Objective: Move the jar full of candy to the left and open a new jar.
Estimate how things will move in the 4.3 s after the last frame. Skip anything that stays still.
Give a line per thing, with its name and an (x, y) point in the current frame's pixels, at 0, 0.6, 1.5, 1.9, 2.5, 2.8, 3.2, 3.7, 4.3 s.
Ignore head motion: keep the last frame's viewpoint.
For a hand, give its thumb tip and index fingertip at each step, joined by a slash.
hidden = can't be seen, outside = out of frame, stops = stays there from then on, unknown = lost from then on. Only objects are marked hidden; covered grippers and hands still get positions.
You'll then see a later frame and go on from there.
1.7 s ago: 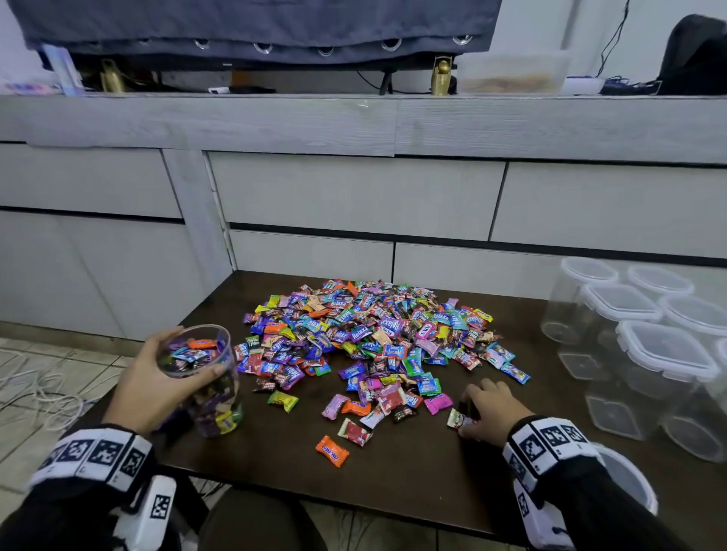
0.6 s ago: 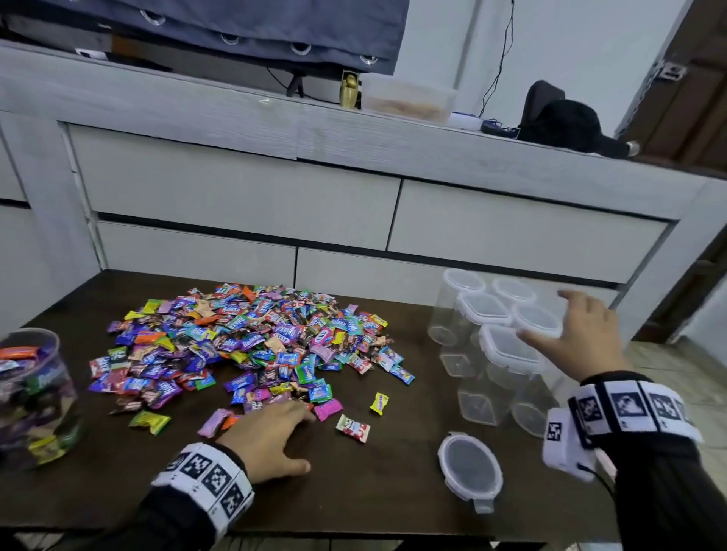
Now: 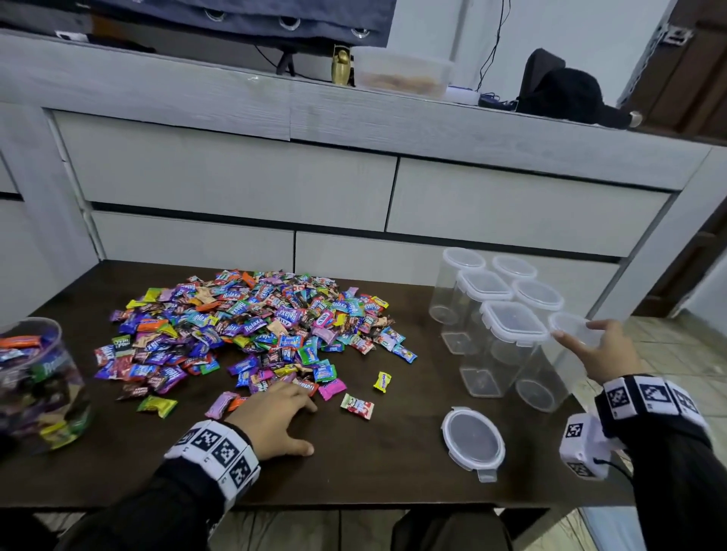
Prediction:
tall clear round plastic jar: (557, 364) (521, 256) (308, 396) (319, 400) (318, 400) (318, 395) (319, 405) (326, 402) (325, 400)
round clip-on jar lid: (576, 331) (533, 219) (309, 361) (321, 366) (321, 367) (321, 360) (322, 371) (328, 368) (326, 367)
left hand: (318, 445)/(321, 401) (317, 447)/(320, 402) (323, 415)/(320, 349) (319, 418)/(333, 359) (334, 424)/(336, 359) (321, 425)/(324, 352) (314, 424)/(321, 343) (329, 422)/(333, 347) (336, 419)/(330, 340)
right hand: (552, 334)/(589, 329) (504, 238)/(548, 202) (305, 392)/(311, 345) (307, 314)/(319, 344) (312, 316)/(326, 335) (332, 315)/(349, 345) (309, 318)/(332, 346) (330, 319)/(344, 335) (325, 302)/(342, 337)

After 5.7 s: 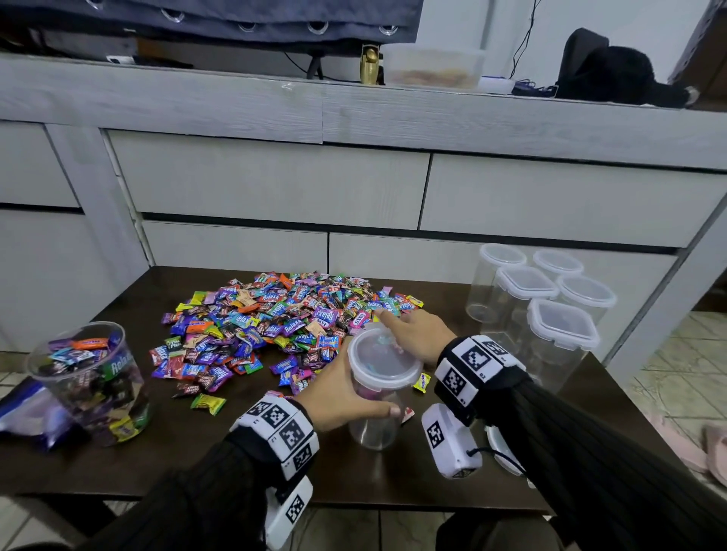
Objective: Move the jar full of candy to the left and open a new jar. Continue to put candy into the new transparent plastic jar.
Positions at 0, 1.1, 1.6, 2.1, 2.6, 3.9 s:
round clip-on jar lid: (385, 357) (431, 318) (505, 437) (519, 426) stops
left hand: (400, 412)/(381, 340) (386, 415)/(378, 346) (392, 421)/(382, 352) (308, 423)/(268, 354) (305, 418)/(262, 367) (329, 373)/(332, 335)
right hand: (377, 306)/(400, 343) (403, 320)/(413, 299) (473, 434)/(486, 405) (403, 408)/(419, 359) (367, 386)/(385, 338) (341, 377)/(333, 346)

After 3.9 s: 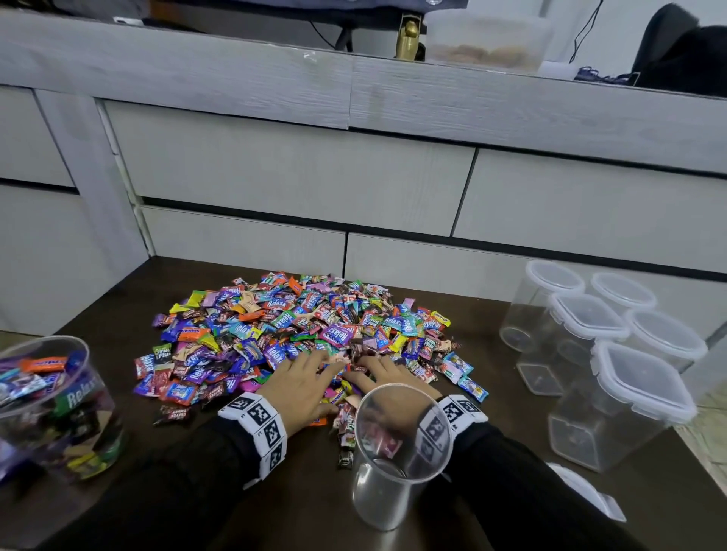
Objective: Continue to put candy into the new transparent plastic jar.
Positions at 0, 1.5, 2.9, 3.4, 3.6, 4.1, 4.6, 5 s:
tall clear round plastic jar: (394, 457) (394, 457) (394, 457) (395, 465) (392, 464) (381, 454) (380, 446) (362, 437)
handful of wrapped candies: (318, 369) (415, 403) (425, 438) (393, 522) (389, 520) hidden hidden hidden
handful of wrapped candies: (373, 366) (456, 350) (464, 347) (456, 328) (416, 360) (397, 419) (385, 425) (360, 427)
left hand: (338, 403)/(344, 355) (425, 404)/(398, 399) (443, 434)/(437, 422) (436, 512)/(418, 357) (425, 507)/(413, 354) (409, 488)/(405, 356) (396, 478)/(399, 365) (379, 482)/(378, 353)
right hand: (352, 409)/(344, 369) (436, 352)/(438, 332) (440, 349)/(443, 328) (435, 326)/(441, 312) (398, 354)/(402, 333) (385, 420)/(375, 405) (363, 422)/(370, 413) (341, 404)/(347, 396)

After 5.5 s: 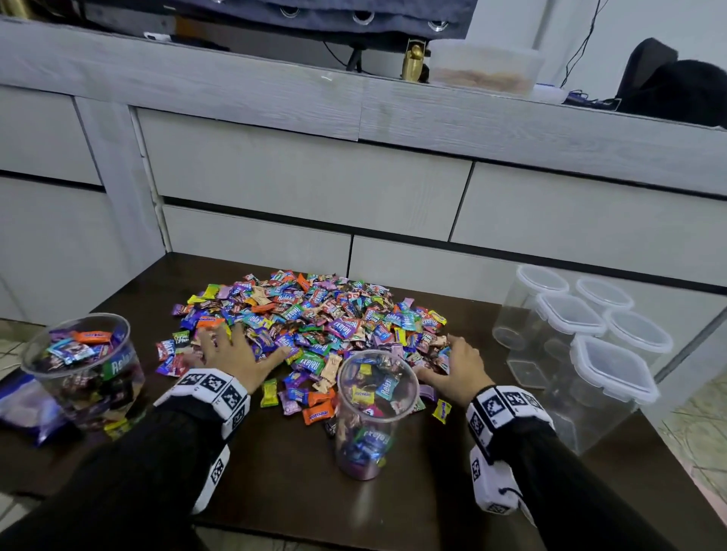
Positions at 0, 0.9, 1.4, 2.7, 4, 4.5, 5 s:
handful of wrapped candies: hidden (293, 329) (307, 331) (389, 360) (395, 380) hidden hidden
handful of candies with a yellow wrapper: hidden (405, 332) (407, 334) (417, 301) (429, 301) (421, 304) (364, 367)
left hand: (288, 347)/(235, 325) (313, 354)/(311, 325) (320, 326)/(310, 314) (391, 364)/(368, 355) (417, 384)/(413, 370) (393, 429)/(369, 350) (381, 424)/(381, 329)
right hand: (412, 368)/(449, 339) (382, 357)/(390, 334) (402, 336)/(404, 335) (403, 301)/(406, 303) (416, 302)/(417, 303) (405, 299)/(404, 299) (366, 379)/(360, 368)

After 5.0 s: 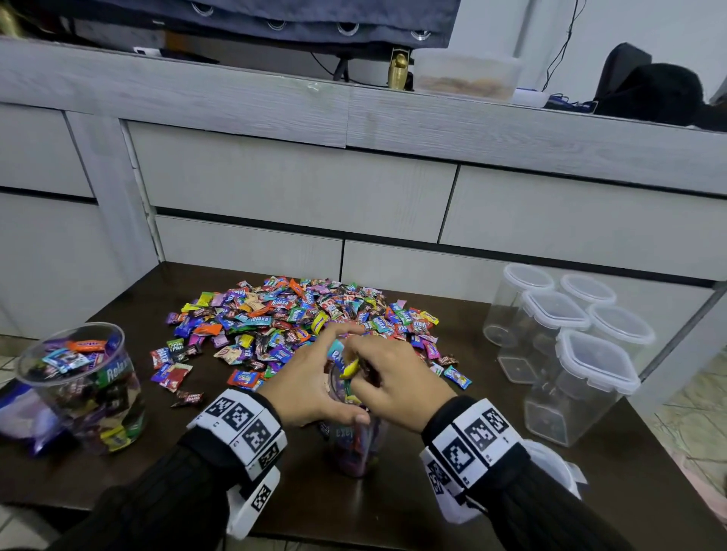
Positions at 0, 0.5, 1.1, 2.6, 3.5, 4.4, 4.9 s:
handful of candies with a yellow wrapper: (354, 366) (355, 380) (366, 385) hidden hidden hidden hidden
handful of candies with pink and green wrappers: hidden hidden hidden (300, 353) (301, 357) (298, 356) (334, 296)
handful of candies with blue and green wrappers: hidden hidden hidden (391, 349) (400, 353) (398, 352) (421, 333)
left hand: (372, 420)/(370, 329) (372, 417)/(368, 343) (372, 418)/(368, 339) (327, 393)/(322, 343) (324, 379)/(313, 352) (316, 353)/(300, 339) (352, 287)/(332, 270)
right hand: (357, 377)/(351, 367) (347, 391)/(352, 379) (370, 311)/(366, 330) (363, 384)/(372, 354) (372, 387)/(380, 351) (393, 377)/(387, 361) (406, 335)/(406, 330)

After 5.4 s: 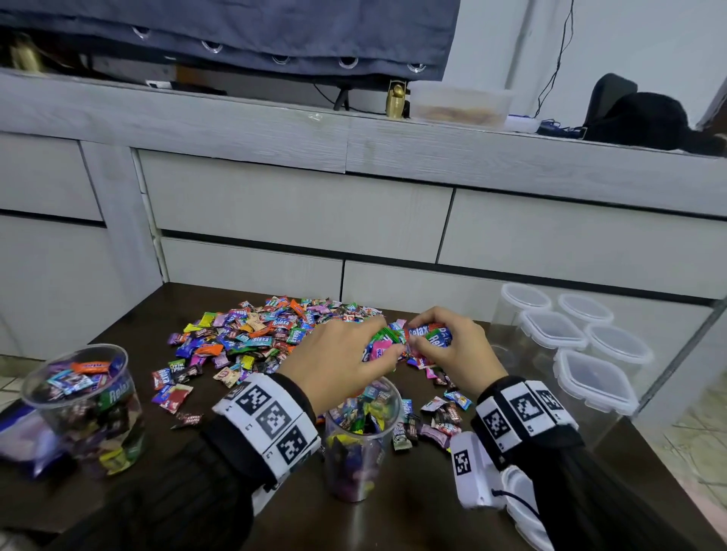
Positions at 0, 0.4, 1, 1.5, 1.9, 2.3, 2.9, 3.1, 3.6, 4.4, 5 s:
handful of candies with pink and green wrappers: (381, 344) (386, 377) (379, 394) (378, 399) (375, 387) (375, 385) (356, 406) hidden hidden hidden hidden
handful of candies with blue and green wrappers: (429, 339) (429, 340) (431, 340) (432, 337) (430, 337) (433, 337) (406, 332) (374, 359) (352, 397) (349, 400) (359, 401)
left hand: (398, 339)/(382, 314) (404, 377)/(397, 356) (396, 396)/(380, 381) (398, 400)/(372, 390) (390, 386)/(395, 381) (396, 391)/(406, 379) (376, 454)/(375, 342) (374, 454)/(369, 345) (377, 442)/(363, 345) (373, 441)/(364, 340) (370, 453)/(363, 343)
right hand: (409, 337)/(411, 329) (410, 340)/(411, 332) (409, 340)/(413, 332) (410, 337)/(413, 330) (408, 337)/(411, 330) (410, 337)/(413, 329) (383, 338)/(384, 327) (355, 369)/(353, 355) (336, 356)/(339, 363) (343, 417)/(337, 408) (398, 415)/(460, 391)

